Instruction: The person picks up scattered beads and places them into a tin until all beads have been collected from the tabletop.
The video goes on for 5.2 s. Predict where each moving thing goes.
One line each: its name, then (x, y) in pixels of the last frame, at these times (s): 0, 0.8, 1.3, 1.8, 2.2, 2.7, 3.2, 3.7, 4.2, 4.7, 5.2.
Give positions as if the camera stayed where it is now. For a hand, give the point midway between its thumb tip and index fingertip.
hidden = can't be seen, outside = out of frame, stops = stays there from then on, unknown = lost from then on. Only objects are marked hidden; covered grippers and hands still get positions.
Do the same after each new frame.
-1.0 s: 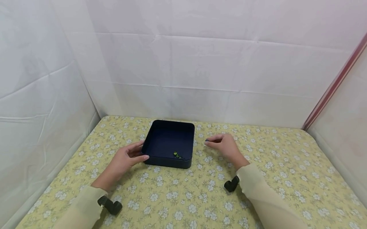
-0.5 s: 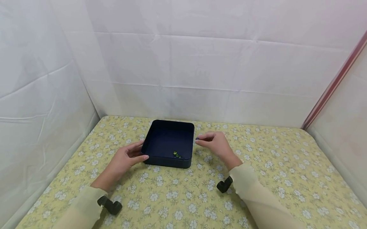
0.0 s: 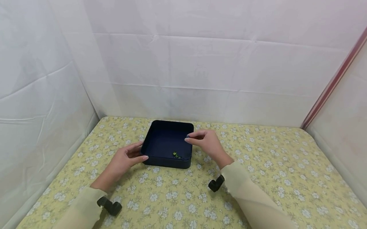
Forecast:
small dark bead: (188, 137) (174, 132) (167, 131) (163, 131) (163, 132) (164, 134) (166, 135) (166, 137) hidden hidden hidden
right hand: (183, 137) (170, 133) (163, 132) (159, 133) (159, 134) (160, 136) (162, 137) (163, 139) stops

